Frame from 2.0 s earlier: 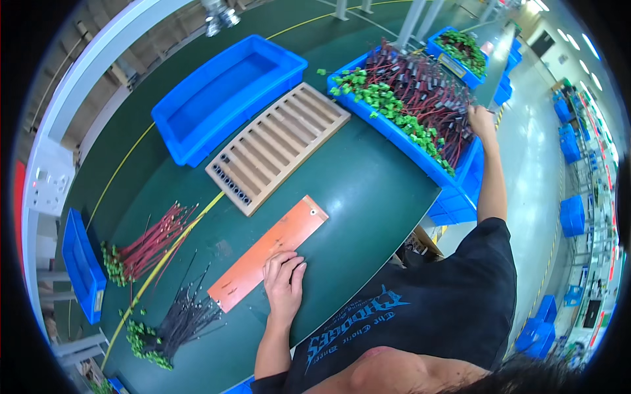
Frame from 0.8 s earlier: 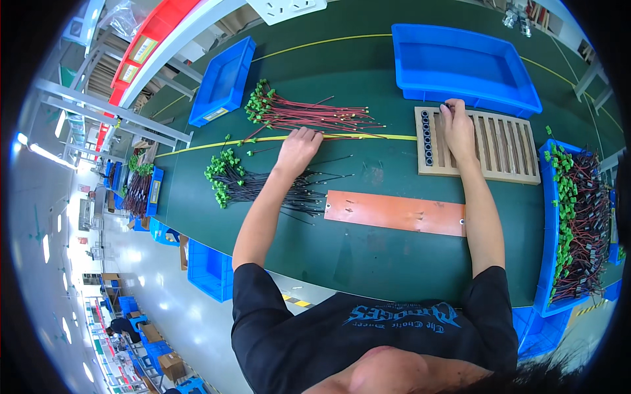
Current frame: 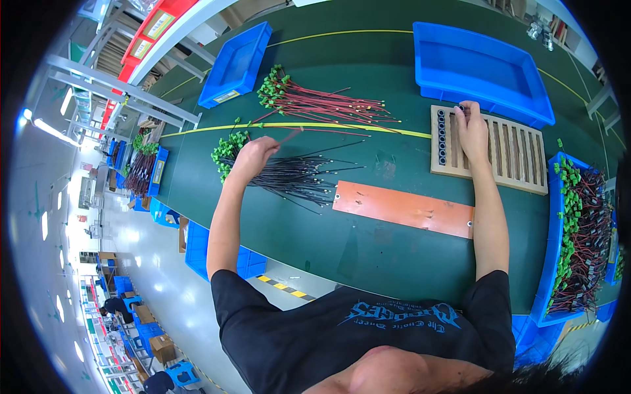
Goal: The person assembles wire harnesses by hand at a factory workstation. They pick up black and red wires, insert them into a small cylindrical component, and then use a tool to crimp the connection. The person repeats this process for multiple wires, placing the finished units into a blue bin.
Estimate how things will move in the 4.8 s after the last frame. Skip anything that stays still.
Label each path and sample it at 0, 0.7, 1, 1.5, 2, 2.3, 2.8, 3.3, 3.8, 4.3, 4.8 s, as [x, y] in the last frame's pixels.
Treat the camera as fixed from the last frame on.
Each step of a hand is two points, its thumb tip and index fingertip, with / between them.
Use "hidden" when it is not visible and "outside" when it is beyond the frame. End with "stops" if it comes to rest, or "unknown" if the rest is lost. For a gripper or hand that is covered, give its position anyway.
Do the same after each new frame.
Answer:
black cylindrical ferrite core: [463, 109] [463, 109] [463, 110] [465, 109] [468, 143] [468, 167] [464, 215] [463, 216] [460, 218] [469, 205] [465, 205]
red wire with green connector: [274, 148] [266, 151] [261, 159] [297, 174] [346, 194] [381, 209] [393, 214] [408, 218] [413, 218] [412, 215] [416, 218]
black wire with green connector: hidden hidden hidden hidden [301, 156] [391, 211] [399, 215] [412, 218] [416, 218] [415, 215] [419, 218]
left hand: [277, 153]/[278, 148] [265, 154]/[266, 149] [266, 162]/[268, 153] [226, 132]/[227, 130] [300, 147]/[302, 146] [386, 215]/[383, 213] [396, 216]/[391, 218] [410, 220]/[407, 220] [415, 220]/[414, 219] [413, 219]/[415, 213] [418, 222]/[419, 217]
right hand: [458, 108]/[463, 105] [455, 108]/[461, 104] [455, 108]/[460, 104] [458, 107]/[463, 104] [469, 150]/[460, 146] [478, 196]/[461, 187] [449, 211]/[457, 209] [447, 212]/[461, 181] [443, 213]/[436, 202] [485, 195]/[467, 196] [477, 198]/[462, 197]

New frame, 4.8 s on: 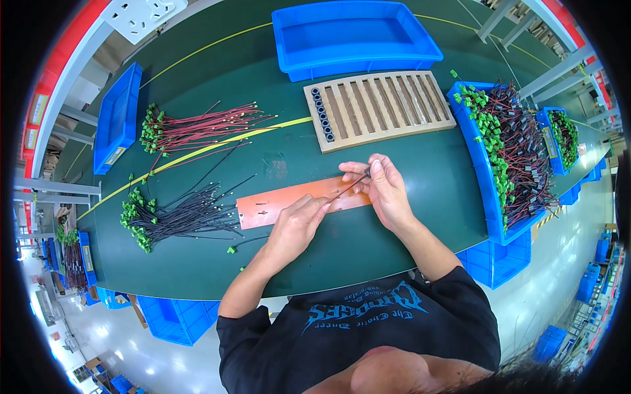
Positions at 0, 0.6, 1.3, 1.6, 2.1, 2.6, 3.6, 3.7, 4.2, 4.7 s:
black cylindrical ferrite core: [370, 171] [399, 155] [308, 196] [306, 198] [309, 201] [310, 194] stops
red wire with green connector: [328, 202] [354, 183] [322, 188] [321, 189] [319, 198] [318, 190] stops
black wire with green connector: [327, 203] [354, 185] [322, 189] [321, 190] [320, 199] [321, 192] stops
left hand: [328, 207]/[327, 201] [299, 220]/[298, 218] [253, 213]/[256, 204] [256, 217]/[258, 206] [253, 205]/[257, 201] [252, 211]/[244, 206] [257, 221]/[253, 202] [257, 222]/[255, 206] stops
right hand: [379, 159]/[363, 165] [409, 141]/[393, 136] [310, 186]/[300, 194] [307, 189]/[299, 196] [300, 203]/[294, 202] [303, 193]/[296, 194] stops

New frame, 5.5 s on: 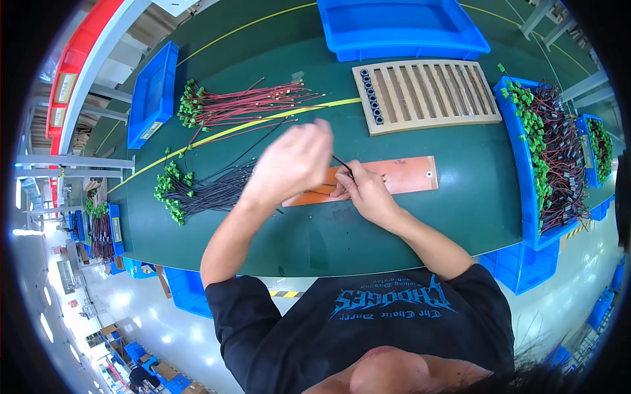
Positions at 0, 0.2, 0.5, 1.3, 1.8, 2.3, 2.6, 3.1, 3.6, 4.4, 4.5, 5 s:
black cylindrical ferrite core: [352, 174] [349, 175] [355, 175] [376, 164] [375, 167] [375, 167] [376, 171] [368, 167] [370, 171] [369, 175] [369, 175] [364, 179]
red wire with green connector: [340, 162] [334, 163] [345, 171] [370, 157] [381, 172] [382, 171] [381, 177] [371, 160] [375, 171] [375, 171] [375, 172] [368, 173]
black wire with green connector: [340, 163] [334, 164] [345, 172] [370, 160] [382, 173] [381, 169] [380, 174] [370, 158] [375, 169] [372, 169] [372, 169] [364, 171]
left hand: [311, 154]/[321, 131] [268, 156]/[268, 134] [334, 164]/[335, 151] [356, 170]/[354, 166] [361, 180]/[364, 179] [361, 179]/[362, 175] [365, 181]/[364, 180] [361, 176]/[355, 177] [364, 181]/[360, 177] [359, 177]/[352, 178] [358, 177]/[351, 177] [368, 187]/[358, 176]
right hand: [341, 175]/[342, 174] [339, 176]/[341, 175] [344, 175]/[343, 171] [380, 157]/[380, 156] [383, 157]/[388, 158] [380, 163]/[387, 161] [379, 174]/[386, 159] [383, 168]/[379, 149] [382, 169]/[384, 163] [386, 177]/[381, 170] [387, 176]/[382, 170] [387, 165]/[387, 166]

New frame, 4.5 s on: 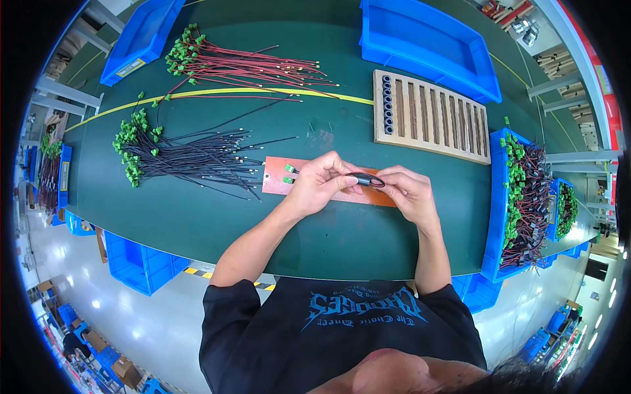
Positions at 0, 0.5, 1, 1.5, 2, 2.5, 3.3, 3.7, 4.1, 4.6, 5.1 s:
black cylindrical ferrite core: [364, 180] [358, 182] [360, 182] [355, 182] [351, 183] [351, 176] [351, 184] [358, 177] hidden hidden hidden
red wire with green connector: [371, 178] [362, 177] [364, 181] [358, 195] [353, 190] [362, 177] [356, 187] [351, 198] [348, 203] [347, 206] [348, 210]
black wire with green connector: [369, 175] [359, 175] [362, 179] [356, 190] [350, 190] [357, 177] [352, 189] [350, 194] [351, 196] [357, 188] [357, 191]
left hand: [352, 179]/[345, 177] [359, 192]/[353, 178] [359, 190]/[358, 175] [362, 195]/[362, 172] [358, 193]/[355, 182] [350, 191]/[349, 188] [350, 180]/[350, 177] [359, 179]/[359, 183] stops
right hand: [380, 186]/[378, 178] [383, 175]/[383, 176] [374, 177]/[374, 176] [368, 179]/[369, 173] [380, 172]/[377, 171] [359, 188]/[362, 167] [373, 172]/[364, 174] [370, 173]/[368, 173] [367, 176]/[371, 176] [377, 172]/[377, 174] [376, 172]/[372, 169]

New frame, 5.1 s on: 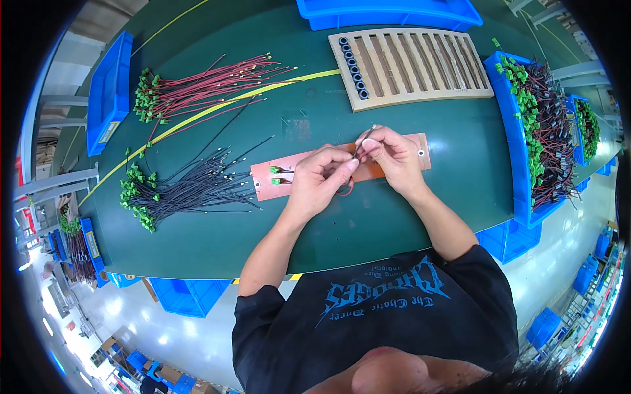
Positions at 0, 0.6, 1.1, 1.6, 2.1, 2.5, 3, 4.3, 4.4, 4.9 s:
red wire with green connector: [347, 192] [345, 190] [346, 189] [344, 166] [344, 169] [346, 172] [345, 172] [354, 164] stops
black wire with green connector: [351, 170] [342, 187] [343, 186] [342, 168] [343, 170] [347, 167] [344, 164] [352, 163] stops
left hand: [350, 162]/[352, 161] [349, 161]/[351, 165] [348, 162]/[351, 165] [340, 180]/[336, 166] [349, 174]/[344, 164] [351, 172]/[345, 166] [347, 175]/[340, 160] [353, 173]/[348, 161] stops
right hand: [364, 144]/[359, 142] [361, 146]/[354, 150] [358, 150]/[357, 154] [359, 148]/[360, 150] [369, 156]/[376, 155] [375, 158]/[382, 157] [387, 154]/[396, 155] [393, 151]/[401, 152] [394, 151]/[402, 152] [397, 152]/[408, 155]

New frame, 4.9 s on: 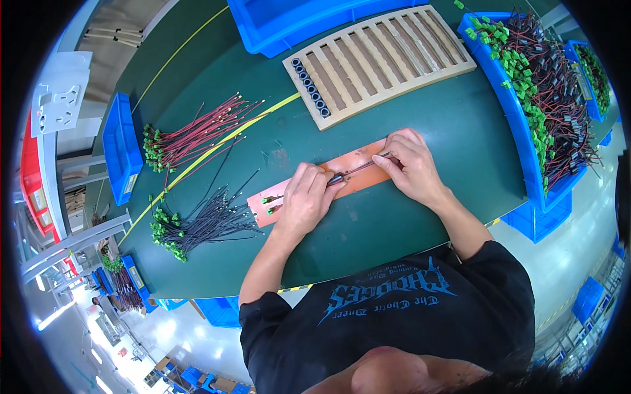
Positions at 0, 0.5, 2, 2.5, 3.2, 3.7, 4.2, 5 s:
black cylindrical ferrite core: [336, 179] [339, 177] [345, 177] [343, 175] hidden hidden [331, 171] [362, 207]
red wire with green connector: [339, 179] [341, 177] [347, 176] [345, 175] [324, 184] [328, 186] [331, 172] [363, 206]
black wire with green connector: [337, 177] [340, 175] [346, 174] [344, 173] [323, 183] [327, 185] [329, 170] [363, 204]
left hand: [340, 186]/[331, 178] [343, 184]/[336, 173] [346, 185]/[341, 172] [347, 184]/[340, 173] [304, 161]/[305, 145] [326, 169]/[324, 152] [324, 185]/[323, 168] [359, 209]/[372, 196]
right hand: [377, 159]/[390, 159] [378, 158]/[388, 156] [361, 174]/[364, 169] [359, 171]/[364, 167] [345, 188]/[335, 165] [346, 182]/[348, 176] [360, 154]/[364, 142] [364, 152]/[354, 162]

